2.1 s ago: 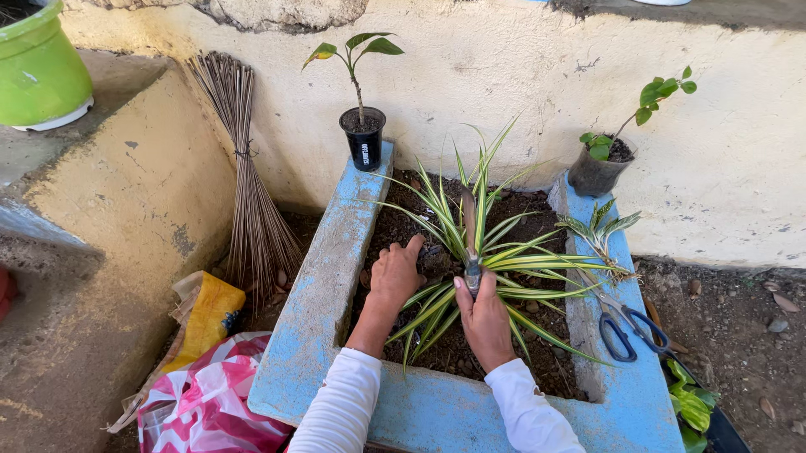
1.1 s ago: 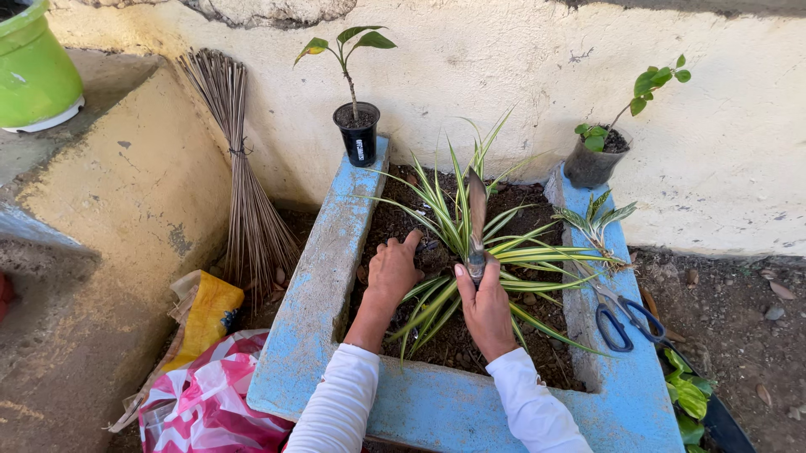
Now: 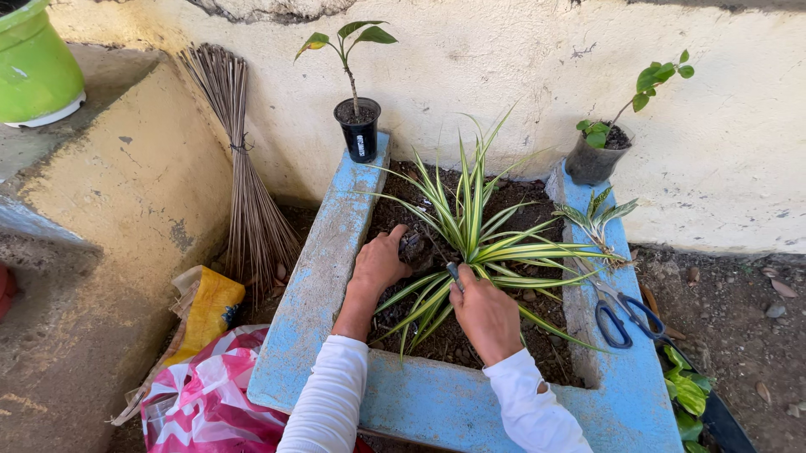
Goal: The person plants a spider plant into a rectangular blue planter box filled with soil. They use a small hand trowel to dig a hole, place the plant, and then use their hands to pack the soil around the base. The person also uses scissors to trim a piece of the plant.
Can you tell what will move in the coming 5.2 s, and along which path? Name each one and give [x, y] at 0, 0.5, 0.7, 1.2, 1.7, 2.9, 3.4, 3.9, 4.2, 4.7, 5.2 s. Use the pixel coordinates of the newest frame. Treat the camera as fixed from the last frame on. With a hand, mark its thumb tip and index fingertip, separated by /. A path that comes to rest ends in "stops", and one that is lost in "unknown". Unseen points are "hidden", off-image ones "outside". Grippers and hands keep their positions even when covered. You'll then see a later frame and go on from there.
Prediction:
small hand trowel: [450, 264] [459, 261] [451, 264] [458, 252] [416, 291] [425, 312] stops
blue-handled scissors: [618, 308] [618, 308] [618, 308] [618, 308] [618, 308] hidden [518, 320] [444, 305] [463, 285] [455, 285] [451, 291]
large dark soil clump: [413, 252] [416, 256] [416, 255] [363, 221] [342, 225] stops
small soil clump with roots: hidden hidden hidden hidden [415, 238] [421, 217] [450, 268] [431, 251] [419, 246] [429, 251] [429, 257]
left hand: [407, 274]/[404, 232] [406, 276]/[407, 236] [409, 279]/[410, 235] [345, 212]/[316, 214] [354, 207]/[337, 200] [428, 227]/[407, 207] [449, 258]/[457, 255] [429, 242]/[431, 243] [417, 241]/[417, 241] [439, 254]/[432, 253] [438, 262]/[424, 259]
right hand: [454, 287]/[463, 274] [469, 284]/[478, 277] [457, 286]/[469, 280] [460, 268]/[469, 258] [426, 313]/[432, 292] [587, 310]/[595, 289] [520, 306]/[508, 297] [454, 297]/[440, 292] [453, 290]/[452, 292] [440, 286]/[450, 288] [443, 278]/[442, 294]

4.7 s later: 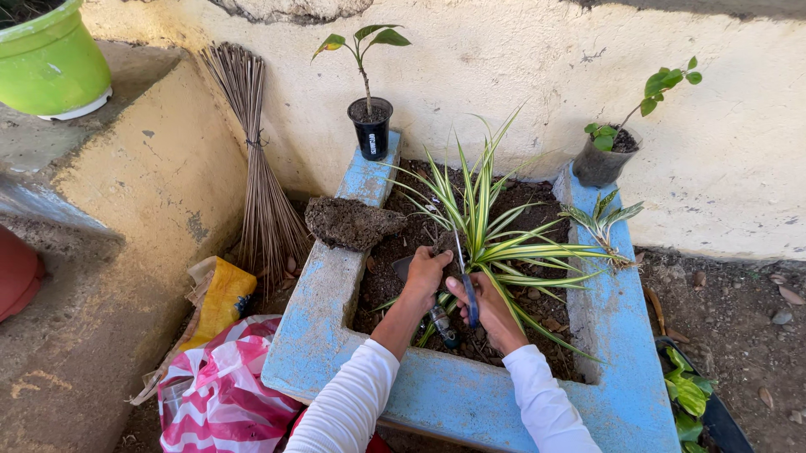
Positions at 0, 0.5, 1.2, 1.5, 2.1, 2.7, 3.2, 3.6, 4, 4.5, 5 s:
small soil clump with roots: [440, 249] [439, 255] [420, 246] [434, 245] [436, 250] [428, 250] [428, 252] [421, 249] [432, 251] [434, 258] [428, 250]
left hand: [449, 252]/[442, 251] [448, 261]/[434, 257] [422, 247]/[418, 249] [441, 252]/[435, 255] [442, 255]/[437, 254] [433, 253]/[431, 249] [430, 257]/[426, 254] [419, 250]/[416, 243] [444, 253]/[442, 251] [448, 256]/[444, 259] [439, 244]/[438, 252]
right hand: [450, 283]/[459, 286] [453, 275]/[451, 291] [457, 278]/[453, 291] [448, 279]/[452, 290] [452, 279]/[454, 294] [451, 282]/[456, 289] [450, 287]/[453, 295] [468, 272]/[451, 289] [441, 285]/[451, 285] [444, 282]/[452, 288] [440, 288]/[453, 288]

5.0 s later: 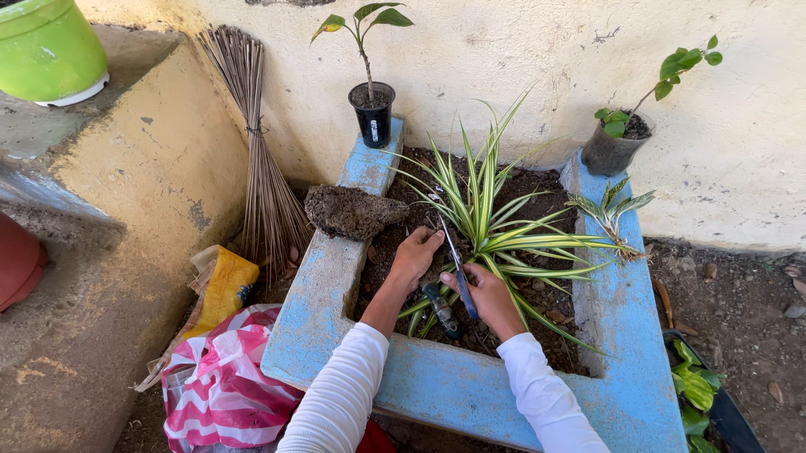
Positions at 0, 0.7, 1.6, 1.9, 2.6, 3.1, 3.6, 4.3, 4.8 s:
left hand: [443, 234]/[441, 241] [436, 235]/[440, 238] [435, 247]/[435, 248] [435, 241]/[435, 239] [438, 231]/[439, 218] [447, 259]/[465, 234] [432, 234]/[425, 228] [425, 227]/[418, 225] [422, 225]/[410, 226]
right hand: [443, 278]/[456, 279] [472, 257]/[455, 275] [445, 289]/[461, 280] [457, 270]/[451, 285] [465, 262]/[458, 278] [486, 246]/[453, 270] [443, 277]/[451, 288] [443, 276]/[445, 284] [448, 270]/[446, 277]

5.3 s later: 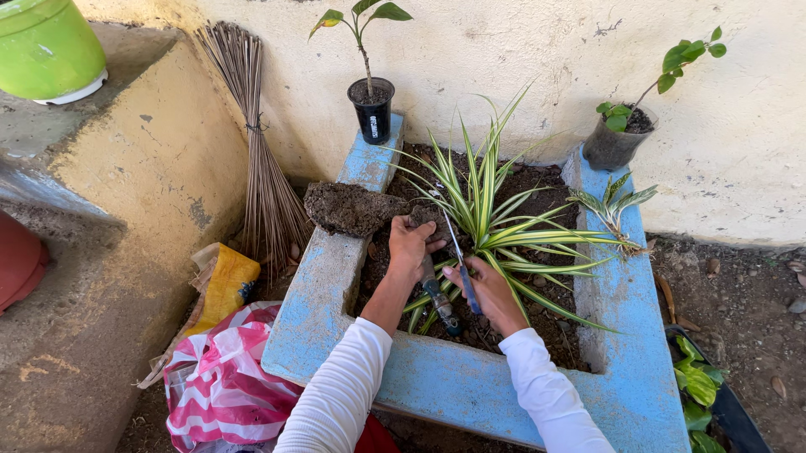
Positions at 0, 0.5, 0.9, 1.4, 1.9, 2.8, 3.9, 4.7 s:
small soil clump with roots: [428, 224] [427, 227] [436, 233] [437, 240] [437, 237] [433, 235] [436, 233] [441, 230]
left hand: [431, 222]/[415, 222] [427, 225]/[407, 219] [440, 230]/[426, 228] [444, 240]/[436, 233] [437, 234]/[434, 229] [437, 230]/[431, 224] [444, 231]/[438, 220] [446, 238]/[436, 218]

